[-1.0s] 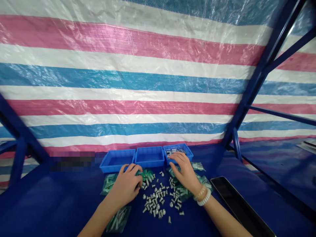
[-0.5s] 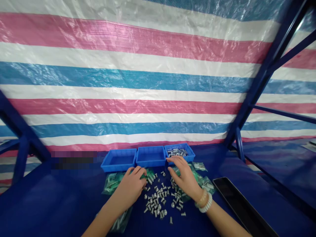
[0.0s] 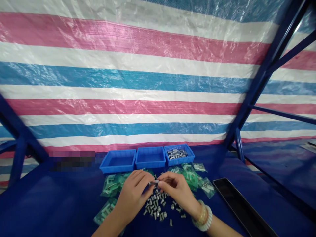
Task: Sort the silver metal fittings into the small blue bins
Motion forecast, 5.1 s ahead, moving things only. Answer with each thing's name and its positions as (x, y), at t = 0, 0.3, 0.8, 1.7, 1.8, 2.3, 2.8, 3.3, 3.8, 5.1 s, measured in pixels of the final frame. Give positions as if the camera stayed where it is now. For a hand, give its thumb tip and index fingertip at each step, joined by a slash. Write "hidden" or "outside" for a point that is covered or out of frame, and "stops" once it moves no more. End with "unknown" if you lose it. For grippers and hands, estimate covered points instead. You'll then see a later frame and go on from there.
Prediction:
silver cylindrical sleeve fitting: (156, 182) (159, 181) (161, 179) (175, 152) hidden hidden hidden hidden hidden hidden
left hand: (152, 182)/(154, 186) (154, 184)/(157, 187) (154, 183)/(152, 185) (139, 178)/(145, 182) (138, 181)/(143, 186) (140, 182)/(145, 178) (141, 185)/(146, 182) (149, 189)/(151, 188) (139, 174)/(140, 170) (141, 189)/(142, 173)
right hand: (157, 184)/(156, 183) (159, 184)/(159, 182) (162, 183)/(164, 182) (177, 158)/(175, 152) (176, 160)/(173, 155) (174, 164)/(170, 161) (169, 169)/(165, 168) (164, 180)/(160, 180) (170, 175)/(159, 170) (159, 187)/(154, 180)

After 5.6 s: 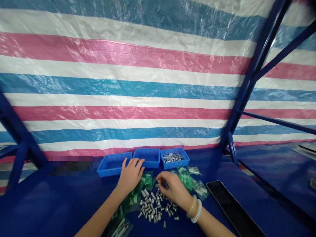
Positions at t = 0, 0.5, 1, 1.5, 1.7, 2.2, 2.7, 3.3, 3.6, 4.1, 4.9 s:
silver cylindrical sleeve fitting: (158, 185) (161, 170) (155, 180) (156, 186) (157, 178) (170, 154) hidden hidden hidden hidden hidden
left hand: (143, 166)/(146, 161) (147, 171)/(151, 166) (150, 184)/(153, 182) (156, 190)/(156, 184) (151, 187)/(154, 183) (148, 185)/(153, 183) (145, 181)/(150, 179) (147, 182)/(151, 178) (151, 187)/(155, 181) (150, 190)/(155, 183) (137, 192)/(143, 195)
right hand: (161, 186)/(156, 183) (163, 170)/(164, 166) (156, 179)/(156, 181) (158, 188)/(154, 184) (159, 183)/(158, 180) (173, 158)/(171, 154) (164, 181)/(159, 185) (159, 181)/(158, 180) (157, 183)/(156, 180) (156, 183)/(158, 180) (168, 171)/(162, 170)

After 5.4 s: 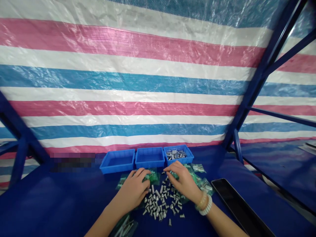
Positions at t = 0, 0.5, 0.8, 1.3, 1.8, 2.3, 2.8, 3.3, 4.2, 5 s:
silver cylindrical sleeve fitting: (149, 190) (157, 182) (160, 183) (163, 179) (179, 153) hidden hidden hidden hidden hidden
silver cylindrical sleeve fitting: hidden hidden hidden hidden hidden (156, 192) (153, 180) (161, 180) (172, 158) hidden
left hand: (145, 188)/(149, 189) (155, 182)/(158, 185) (159, 186)/(160, 185) (154, 186)/(157, 187) (151, 184)/(156, 182) (152, 190)/(155, 190) (153, 181)/(154, 182) (157, 185)/(158, 183) (152, 191)/(159, 188) (142, 175)/(143, 172)
right hand: (168, 172)/(164, 173) (158, 183)/(158, 185) (161, 186)/(157, 183) (160, 181)/(163, 179) (178, 155)/(178, 149) (176, 161)/(172, 159) (169, 168)/(166, 165) (160, 182)/(159, 180) (173, 160)/(172, 158) (162, 186)/(159, 189)

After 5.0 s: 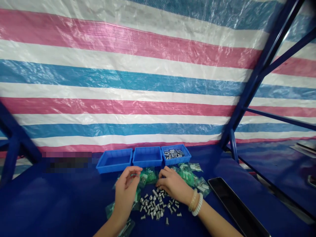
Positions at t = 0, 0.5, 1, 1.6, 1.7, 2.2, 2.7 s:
silver cylindrical sleeve fitting: (159, 189) (160, 178) (162, 176) (176, 152) hidden hidden hidden
left hand: (139, 175)/(141, 172) (154, 187)/(160, 178) (153, 189)/(158, 185) (147, 181)/(151, 181) (145, 179)/(148, 178) stops
right hand: (159, 186)/(156, 188) (158, 179)/(159, 178) (158, 179)/(162, 177) (177, 155)/(174, 150) (173, 163)/(169, 161) (156, 195)/(156, 194) (156, 191)/(155, 191)

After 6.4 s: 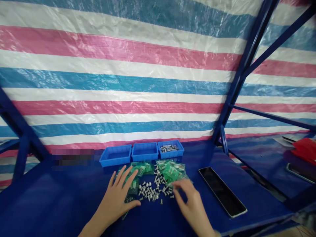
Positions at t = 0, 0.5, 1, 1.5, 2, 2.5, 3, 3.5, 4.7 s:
short silver screw: hidden (158, 194) (152, 187) (149, 182) (146, 149) stops
short silver screw: hidden hidden hidden hidden hidden hidden hidden (151, 177) (154, 184)
left hand: (139, 200)/(138, 172) (154, 195)/(155, 186) (150, 185)/(150, 185) (149, 182)/(149, 181) (136, 150)/(136, 144) (129, 156)/(132, 151) (140, 169)/(142, 159) (144, 187)/(146, 182) (152, 186)/(155, 185)
right hand: (175, 191)/(169, 185) (164, 197)/(158, 197) (156, 187)/(151, 188) (151, 180)/(149, 191) (165, 184)/(162, 186) (178, 198)/(174, 200) (171, 201)/(164, 204) (155, 179)/(150, 180) (154, 185)/(152, 190)

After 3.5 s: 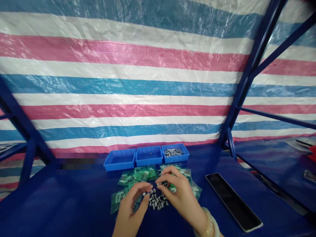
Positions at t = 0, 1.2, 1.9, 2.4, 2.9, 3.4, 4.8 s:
short silver screw: (157, 184) (160, 192) (157, 165) (156, 152) stops
short silver screw: hidden hidden (163, 197) (156, 184) (157, 169) (155, 147) (154, 152)
left hand: (149, 195)/(151, 189) (158, 194)/(161, 193) (149, 165)/(154, 163) (150, 169)/(154, 168) (156, 172)/(157, 171) (156, 151)/(157, 146) (158, 182)/(157, 180)
right hand: (160, 186)/(156, 187) (160, 193)/(158, 199) (169, 199)/(163, 200) (159, 185)/(157, 187) (159, 167)/(157, 174) (162, 164)/(159, 170) (159, 174)/(159, 179)

